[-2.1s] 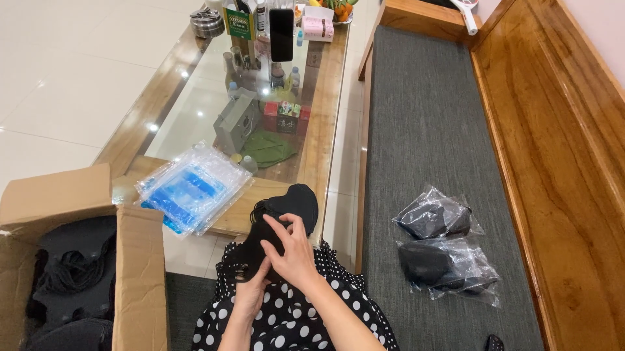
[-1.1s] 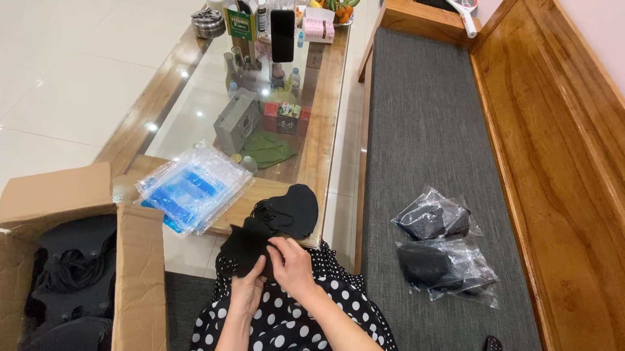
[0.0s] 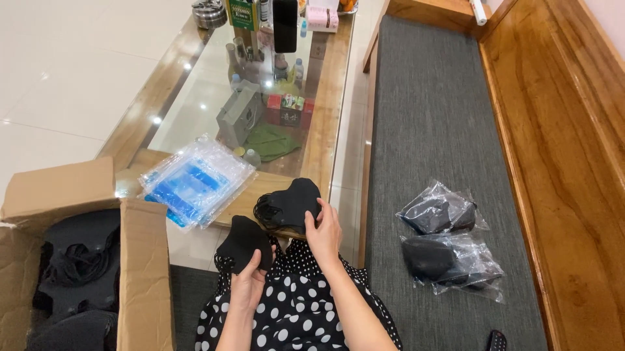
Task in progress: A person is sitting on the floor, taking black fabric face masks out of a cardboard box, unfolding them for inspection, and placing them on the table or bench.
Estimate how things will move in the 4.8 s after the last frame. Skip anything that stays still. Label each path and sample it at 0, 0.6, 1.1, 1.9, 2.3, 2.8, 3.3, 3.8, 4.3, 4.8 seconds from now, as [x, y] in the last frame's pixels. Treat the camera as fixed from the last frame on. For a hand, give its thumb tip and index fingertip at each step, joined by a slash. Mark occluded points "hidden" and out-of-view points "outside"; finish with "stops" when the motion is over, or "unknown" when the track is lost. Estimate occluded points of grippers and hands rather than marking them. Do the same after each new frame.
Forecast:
right hand: [309, 214]/[318, 201] [302, 217]/[309, 202] [302, 216]/[308, 202] [269, 243]/[270, 235] [272, 247]/[271, 239] [293, 224]/[293, 218] [307, 218]/[315, 201] [307, 221]/[308, 206] stops

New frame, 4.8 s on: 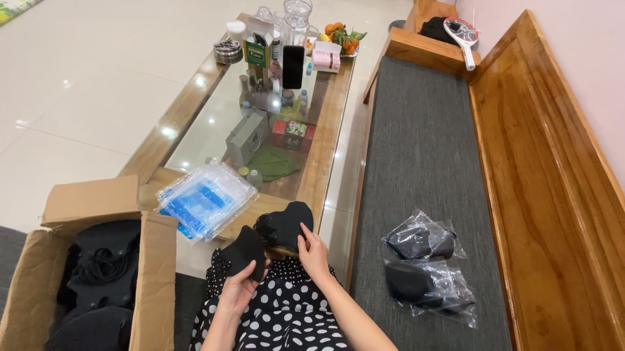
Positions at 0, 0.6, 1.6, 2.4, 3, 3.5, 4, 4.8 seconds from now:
small bunch of black fabric masks: [243, 253] [269, 255] [252, 233] [221, 243] [234, 241] [247, 242] [250, 239] [270, 239]
left hand: [253, 264]/[258, 258] [276, 267]/[275, 260] [262, 246]/[263, 243] [232, 254]/[228, 248] [245, 254]/[244, 249] [256, 255]/[254, 251] [258, 253]/[256, 248] [272, 262]/[268, 258]
right hand: [300, 239]/[301, 225] [286, 249]/[284, 246] [267, 244]/[268, 240] [306, 232]/[307, 234] [304, 236]/[309, 230] [302, 238]/[302, 224] [302, 240]/[302, 226] [289, 230]/[287, 223]

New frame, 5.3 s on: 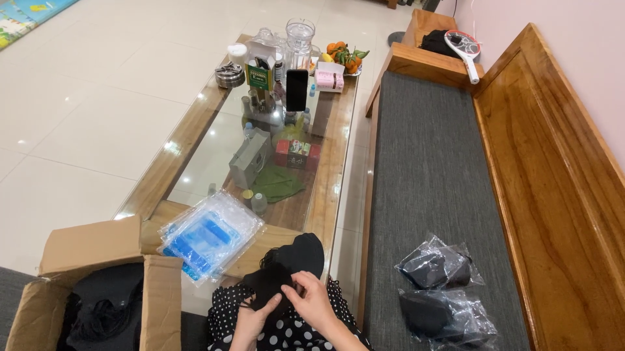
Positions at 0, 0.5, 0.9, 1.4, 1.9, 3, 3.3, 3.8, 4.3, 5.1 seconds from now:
small bunch of black fabric masks: [268, 288] [254, 285] [231, 282] [242, 282] [248, 282] [256, 280] [266, 281] [273, 276] [297, 261] hidden
left hand: [277, 299]/[274, 293] [261, 306]/[259, 296] [241, 294]/[238, 288] [251, 295]/[248, 288] [257, 295]/[252, 287] [264, 295]/[263, 292] [272, 296]/[271, 294] [268, 297]/[256, 283] [264, 294]/[253, 279] [288, 278]/[279, 243]
right hand: [286, 289]/[289, 288] [292, 286]/[289, 282] [316, 270]/[318, 266] [314, 270]/[321, 251] [311, 273]/[312, 255] [311, 274]/[313, 257] [300, 272]/[299, 265] [290, 281]/[289, 278] [309, 270]/[320, 247] [304, 275]/[317, 258]

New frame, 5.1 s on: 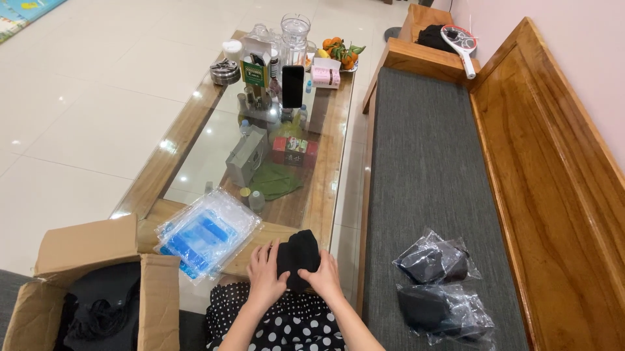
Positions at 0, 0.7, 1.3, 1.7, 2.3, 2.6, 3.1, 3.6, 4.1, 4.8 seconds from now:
left hand: [286, 275]/[277, 240] [285, 274]/[293, 244] [287, 273]/[294, 238] [286, 273]/[291, 240] [284, 274]/[296, 240] [283, 270]/[295, 238] [288, 270]/[299, 241] [289, 269]/[298, 239] [292, 271]/[299, 241] [287, 254]/[265, 237]
right hand: [302, 272]/[315, 255] [302, 273]/[300, 256] [305, 274]/[306, 247] [307, 274]/[306, 246] [306, 269]/[304, 249] [306, 273]/[308, 243] [306, 271]/[304, 247] [305, 271]/[308, 245] [306, 271]/[305, 250] [299, 268]/[300, 245]

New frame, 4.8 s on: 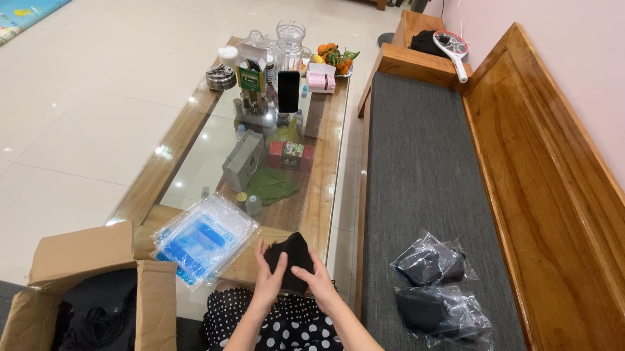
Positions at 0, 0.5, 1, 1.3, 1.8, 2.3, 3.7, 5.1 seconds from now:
stack of black fabric masks: [291, 260] [281, 264] [287, 262] [297, 261] [298, 259] [332, 247] [311, 269] [300, 278]
clear plastic bag with blue print: [206, 238] [206, 238] [206, 238] [202, 233] [205, 232] [281, 258] [272, 260] [285, 264]
left hand: [284, 257]/[262, 240] [272, 257]/[278, 252] [257, 250]/[255, 242] [215, 260]/[208, 239] [208, 257]/[210, 235] [285, 282]/[279, 270] [285, 264]/[288, 253] [289, 278]/[275, 256]
right hand: [296, 271]/[298, 248] [284, 272]/[300, 244] [286, 262]/[291, 252] [301, 263]/[300, 253] [302, 263]/[304, 250] [335, 251]/[335, 244] [315, 270]/[314, 260] [307, 267]/[302, 268]

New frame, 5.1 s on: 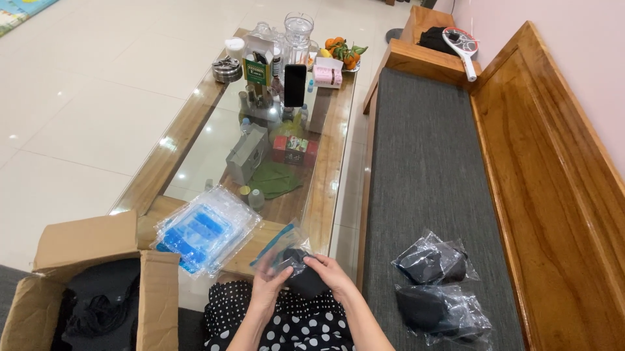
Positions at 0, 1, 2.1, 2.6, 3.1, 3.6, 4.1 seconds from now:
stack of black fabric masks: [301, 272] [281, 256] [297, 255] [303, 256] [303, 256] [337, 247] [407, 269]
clear plastic bag with blue print: [286, 257] [281, 256] [297, 256] [301, 256] [301, 257] [335, 246] [407, 269]
left hand: [290, 272]/[276, 250] [287, 265]/[293, 261] [287, 273]/[268, 230] [293, 263]/[297, 244] [292, 260]/[297, 243] [296, 270]/[281, 237] [281, 281]/[273, 262]
right hand: [308, 260]/[303, 262] [298, 264]/[306, 247] [301, 266]/[300, 245] [306, 281]/[314, 229] [311, 267]/[309, 250] [343, 256]/[345, 244] [414, 278]/[420, 279]

